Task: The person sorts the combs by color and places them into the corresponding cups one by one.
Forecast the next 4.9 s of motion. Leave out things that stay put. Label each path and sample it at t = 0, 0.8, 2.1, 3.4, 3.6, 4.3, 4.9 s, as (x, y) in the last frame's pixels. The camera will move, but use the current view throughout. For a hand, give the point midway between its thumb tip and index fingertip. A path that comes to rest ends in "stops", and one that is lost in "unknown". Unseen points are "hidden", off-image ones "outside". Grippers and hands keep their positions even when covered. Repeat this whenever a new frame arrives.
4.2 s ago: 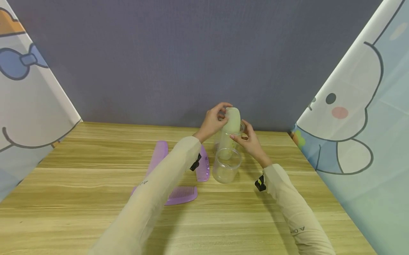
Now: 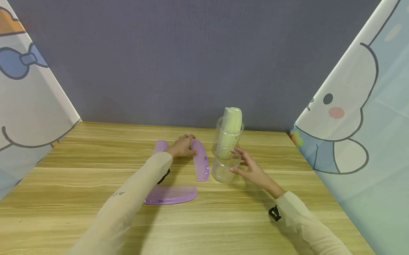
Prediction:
purple comb: (201, 160) (201, 160) (200, 157) (203, 149) (204, 146) (207, 126) (215, 117)
left hand: (195, 146) (196, 145) (195, 139) (200, 128) (201, 125) (200, 106) (207, 97)

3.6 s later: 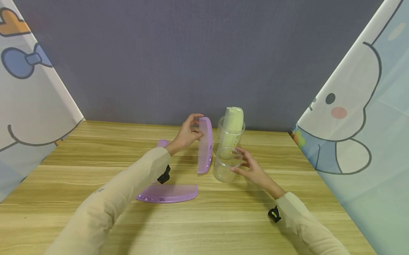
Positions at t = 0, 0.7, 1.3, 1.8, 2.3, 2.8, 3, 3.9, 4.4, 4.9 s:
purple comb: (205, 145) (209, 126) (216, 116) (226, 127) (229, 139) (228, 149) stops
left hand: (203, 125) (202, 106) (208, 96) (220, 107) (225, 122) (225, 132) (225, 133) (222, 133) (214, 133) (195, 139)

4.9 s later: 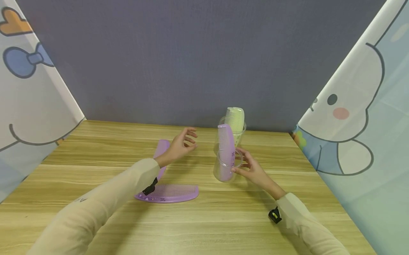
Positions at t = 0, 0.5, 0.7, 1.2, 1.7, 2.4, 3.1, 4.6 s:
purple comb: (160, 152) (160, 152) (160, 152) (160, 152) (158, 161) (158, 162) (159, 160) (171, 144)
left hand: (195, 139) (176, 140) (169, 141) (164, 142) (164, 146) (164, 146) (165, 144) (170, 123)

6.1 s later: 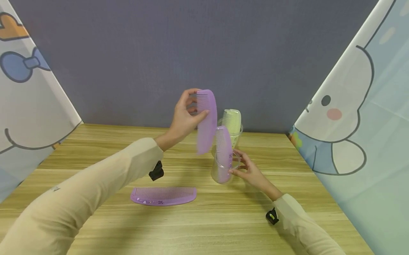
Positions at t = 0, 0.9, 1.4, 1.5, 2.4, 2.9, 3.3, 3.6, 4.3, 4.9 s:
purple comb: (207, 121) (223, 131) (225, 140) (225, 143) (225, 152) stops
left hand: (204, 100) (218, 111) (221, 124) (221, 126) (220, 135) (218, 136) (216, 136) (214, 136) (206, 149) (195, 167)

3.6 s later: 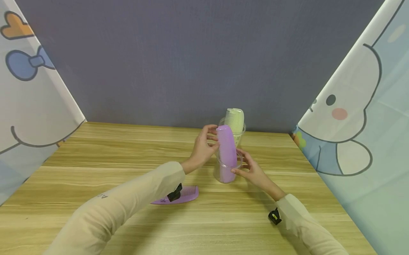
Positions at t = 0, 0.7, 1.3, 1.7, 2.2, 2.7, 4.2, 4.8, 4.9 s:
purple comb: (166, 200) (166, 200) (166, 200) (166, 200) (166, 200) (166, 196) (165, 194) (165, 189) (165, 188)
left hand: (217, 135) (209, 148) (197, 167) (189, 178) (185, 189) (184, 195) (182, 193) (183, 183) (183, 180)

